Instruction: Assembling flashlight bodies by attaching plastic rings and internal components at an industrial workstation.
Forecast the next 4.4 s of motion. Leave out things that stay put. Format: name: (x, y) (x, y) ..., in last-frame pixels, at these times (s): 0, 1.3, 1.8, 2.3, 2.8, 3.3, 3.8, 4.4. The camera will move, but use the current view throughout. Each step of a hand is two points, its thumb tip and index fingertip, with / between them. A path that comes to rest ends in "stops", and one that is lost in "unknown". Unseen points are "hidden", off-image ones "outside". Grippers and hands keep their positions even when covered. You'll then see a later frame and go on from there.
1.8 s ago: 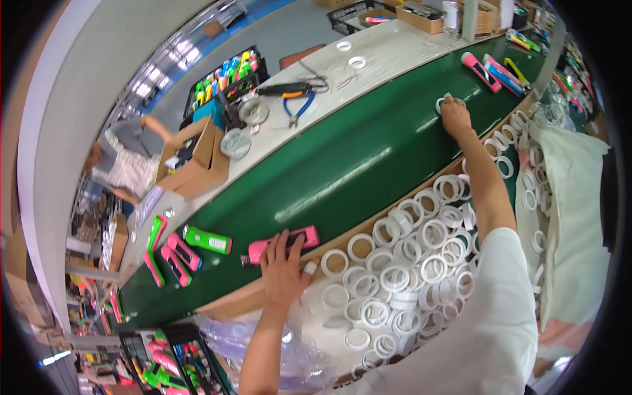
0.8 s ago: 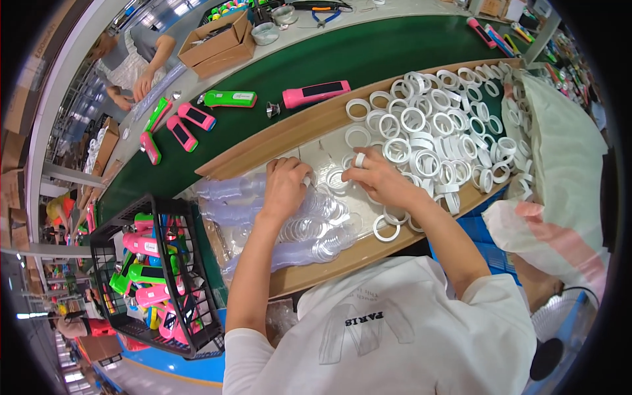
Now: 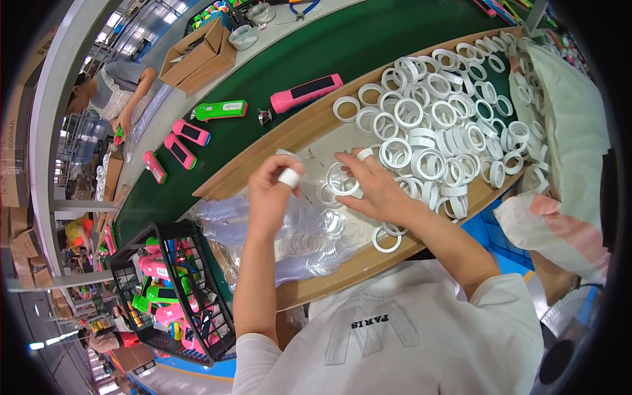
pink and blue flashlight: (306, 93) (282, 164) (305, 205) (330, 297) (365, 201) (367, 195) (366, 209) (378, 188)
white plastic ring: (342, 179) (338, 179) (371, 180) (382, 176) (393, 172) (402, 169) (405, 168) (409, 166)
left hand: (301, 169)/(300, 168) (332, 189)/(317, 153) (350, 228)/(330, 169) (318, 300)/(310, 259) (340, 244)/(340, 216) (339, 235)/(343, 203) (356, 237)/(350, 202) (339, 227)/(356, 193)
right hand: (344, 199)/(338, 158) (340, 208)/(341, 170) (355, 199)/(349, 167) (379, 341)/(365, 318) (386, 163)/(370, 180) (410, 159)/(393, 165) (412, 163)/(389, 166) (407, 143)/(386, 159)

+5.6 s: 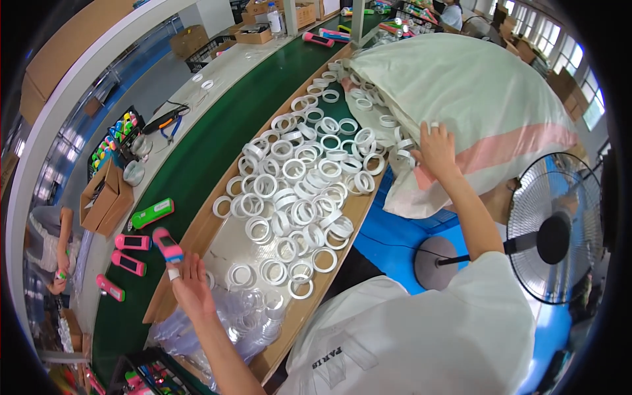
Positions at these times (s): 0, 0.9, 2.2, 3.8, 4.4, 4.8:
pink and blue flashlight: (168, 246) (186, 191) stops
pale woven sack with a pink stripe: (464, 114) (482, 96) (463, 107) (455, 102) (402, 122) (402, 122)
left hand: (171, 262)/(179, 251) (400, 172)/(379, 127) (357, 102)/(357, 102) (323, 184)/(327, 181) (313, 284)/(321, 268) (235, 285)/(236, 272)
right hand: (415, 148)/(425, 129) outside (421, 183)/(423, 172) (378, 171)/(387, 180) (318, 222)/(316, 209) (256, 254)/(243, 238)

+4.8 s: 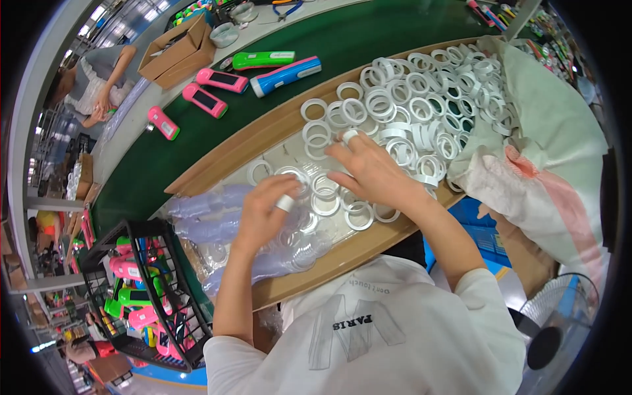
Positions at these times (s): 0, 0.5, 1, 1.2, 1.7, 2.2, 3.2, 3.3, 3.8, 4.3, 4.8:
pink and blue flashlight: (222, 80) (222, 80) (222, 80) (222, 80) (222, 80) (235, 69) (226, 190) (226, 194) (304, 271) (325, 201) (330, 208)
white plastic ring: hidden hidden (320, 126) (305, 150) (298, 165) (305, 156) (287, 150) (292, 156) (307, 157) (321, 158) (336, 160)
clear plastic lens: hidden hidden hidden (267, 183) (295, 148) (305, 133) hidden hidden hidden hidden hidden
left hand: (292, 199)/(301, 186) (254, 181)/(255, 171) (260, 173)/(260, 159) (271, 187)/(269, 177) (278, 136)/(277, 134) (254, 76)/(251, 69) (208, 239)/(210, 216) (207, 243)/(207, 208) (294, 278)/(306, 236) (315, 237)/(313, 199) (323, 228)/(325, 209)
right hand: (334, 178)/(330, 154) (326, 141)/(328, 120) (317, 136)/(321, 123) (309, 156)/(304, 132) (299, 169)/(290, 120) (306, 159)/(299, 113) (294, 168)/(290, 121) (299, 178)/(289, 135) (344, 270)/(332, 244) (350, 150)/(334, 163) (357, 143)/(334, 134)

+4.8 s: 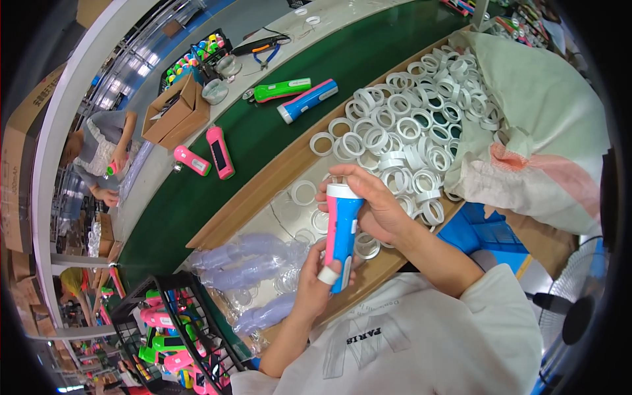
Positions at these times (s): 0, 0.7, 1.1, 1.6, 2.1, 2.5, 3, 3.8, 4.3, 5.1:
pink and blue flashlight: (341, 237) (342, 260) (367, 290) (341, 260) (344, 259) (247, 179) (297, 108) stops
green and pink flashlight: (282, 90) (282, 90) (282, 90) (282, 90) (282, 90) (282, 90) (282, 90) (282, 90) (313, 56) (283, 268)
white plastic ring: (344, 191) (342, 206) (378, 233) (348, 212) (347, 215) (239, 146) (278, 96) stops
white plastic ring: hidden hidden hidden hidden hidden hidden (320, 165) (330, 151) (333, 147) (313, 192)
clear plastic lens: hidden hidden hidden hidden hidden hidden (275, 217) (330, 151) (333, 147) hidden
left hand: (336, 256)/(337, 239) (355, 286)/(352, 260) (342, 327)/(386, 298) (331, 282)/(357, 263) (331, 279)/(361, 259) (257, 200)/(239, 184) (277, 218)/(276, 210) (294, 105)/(294, 94) (291, 90)/(284, 74) (308, 245)/(291, 215)
right hand: (351, 177)/(331, 172) (352, 207)/(328, 194) (389, 244)/(373, 236) (358, 201)/(338, 198) (357, 194)/(334, 197) (334, 175)/(333, 153) (327, 175)/(324, 168) (335, 174)/(336, 129) (333, 171)/(333, 130) (318, 215)/(306, 176)

